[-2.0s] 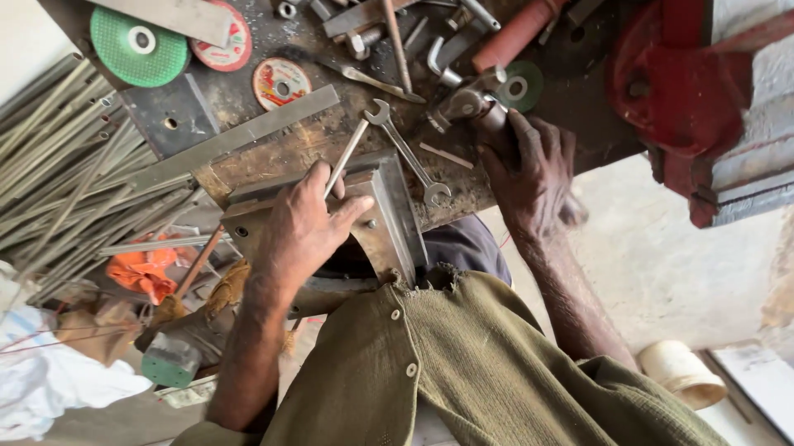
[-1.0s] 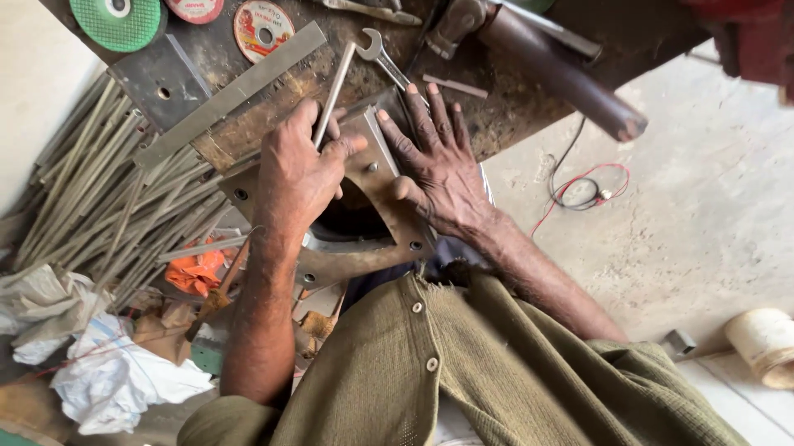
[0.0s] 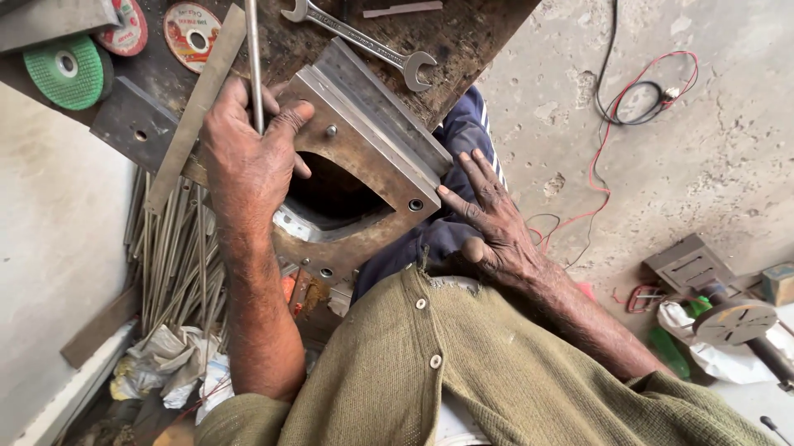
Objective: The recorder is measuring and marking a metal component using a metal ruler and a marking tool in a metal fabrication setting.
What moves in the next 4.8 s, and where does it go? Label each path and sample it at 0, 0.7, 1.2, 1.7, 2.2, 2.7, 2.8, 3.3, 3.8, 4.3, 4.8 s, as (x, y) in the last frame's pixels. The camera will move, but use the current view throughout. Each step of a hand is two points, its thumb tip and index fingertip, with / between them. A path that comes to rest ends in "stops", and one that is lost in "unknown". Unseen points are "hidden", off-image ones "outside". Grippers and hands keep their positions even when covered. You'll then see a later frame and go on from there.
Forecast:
square steel die block with cut-out: (337, 183) (332, 183) (299, 171) (284, 162) (277, 157) (208, 138) (208, 138) (215, 175) (250, 193) (221, 203) (207, 198)
thin steel marking rod: (254, 68) (268, 61) (261, 64) (263, 88) (253, 97) (120, 101) (95, 131) (232, 274) (250, 282) (222, 291) (146, 243)
left hand: (309, 106)/(278, 110) (311, 106)/(286, 118) (299, 109)/(273, 124) (286, 116)/(269, 128) (275, 114)/(267, 101) (136, 110)/(154, 119) (103, 140)/(135, 136) (231, 266)/(242, 257) (239, 271)/(263, 262) (206, 282)/(232, 260) (130, 235)/(166, 216)
right hand: (468, 254)/(439, 192) (437, 242)/(413, 150) (370, 172)/(361, 58) (344, 176)/(338, 52) (336, 185)/(326, 68) (362, 38)/(342, 25) (396, 14)/(382, 1) (252, 171)/(221, 110) (269, 171)/(227, 141) (292, 146)/(221, 104) (319, 163)/(246, 81)

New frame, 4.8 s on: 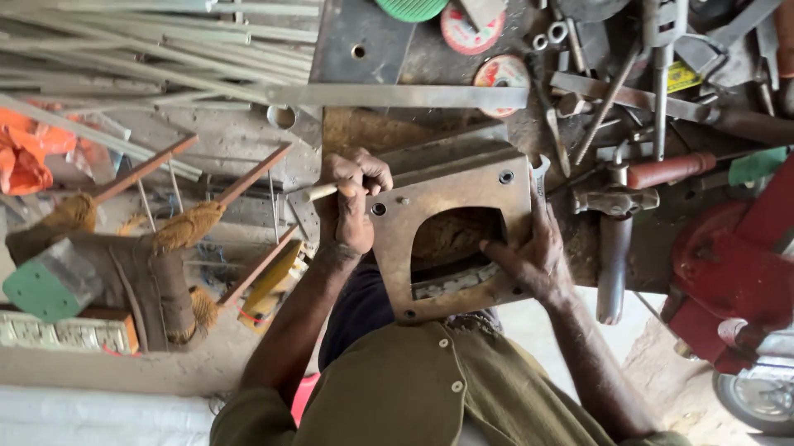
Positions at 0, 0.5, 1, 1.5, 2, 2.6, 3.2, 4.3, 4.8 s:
square steel die block with cut-out: (453, 233) (440, 233) (436, 210) (369, 276) stops
thin steel marking rod: (325, 191) hidden hidden hidden (491, 313) (499, 220) hidden (481, 255) (481, 257)
ball-peen hammer with dark handle: (614, 242) (614, 242) (614, 242) (648, 212) (590, 208) (603, 331) (601, 336) (551, 307) (607, 318)
left hand: (344, 185)/(359, 180) (527, 132)/(513, 129) (576, 114)/(564, 106) (493, 275)/(503, 270) (476, 323)/(488, 312) (486, 217)/(490, 211) (460, 212)/(473, 202) (449, 253)/(467, 255) (447, 253)/(466, 259)
right hand: (488, 250)/(529, 175) (462, 265)/(498, 245) (468, 257)/(517, 245) (608, 261)/(659, 259) (561, 252)/(603, 221) (569, 354)/(576, 334) (572, 357)/(576, 345) (543, 329)/(542, 306) (601, 340)/(577, 306)

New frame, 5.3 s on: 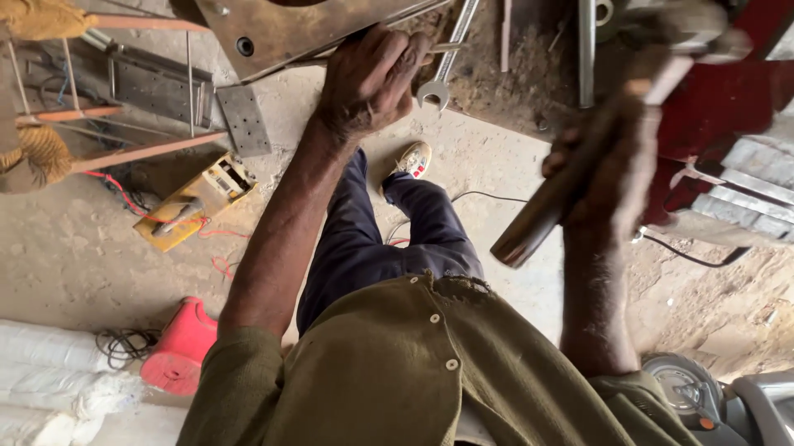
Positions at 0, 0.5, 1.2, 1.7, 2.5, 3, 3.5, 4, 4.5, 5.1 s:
square steel die block with cut-out: (298, 25) (298, 25) (298, 25) (298, 25) (298, 25) (298, 25) (298, 25) outside outside outside
thin steel marking rod: (440, 48) (440, 52) (448, 102) (404, 226) (412, 179) (479, 131) outside outside stops
ball-peen hammer with dark handle: (614, 124) (627, 139) (582, 149) (595, 35) (619, 38) stops
left hand: (401, 53)/(424, 29) (401, 57)/(422, 30) (453, 119)/(463, 95) (437, 217)/(435, 210) (411, 186)/(414, 183) (462, 152)/(450, 123) outside outside outside outside
right hand: (636, 110)/(597, 95) (573, 104)/(546, 108) (565, 123)/(555, 126) (575, 73)/(613, 14) (499, 174)/(491, 152) (499, 158)/(496, 131) (597, 27)/(611, 8) outside outside outside

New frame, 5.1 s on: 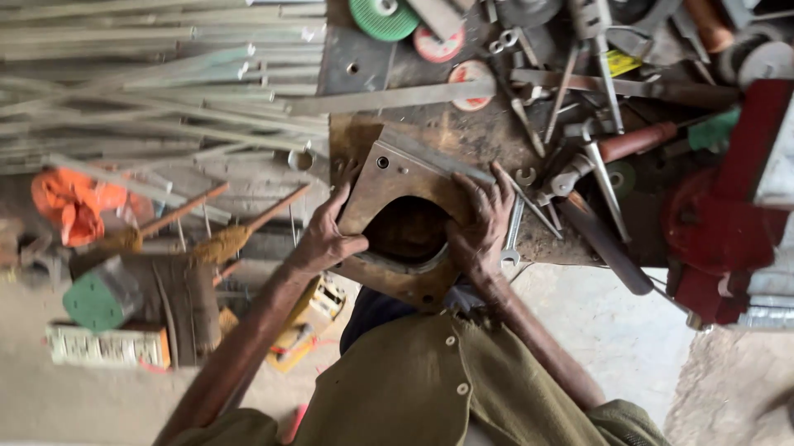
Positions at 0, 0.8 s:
square steel die block with cut-out: (407, 223) (440, 227)
left hand: (360, 240)/(360, 172) (433, 273)/(371, 250)
right hand: (456, 223)/(459, 177) (453, 198)/(403, 165)

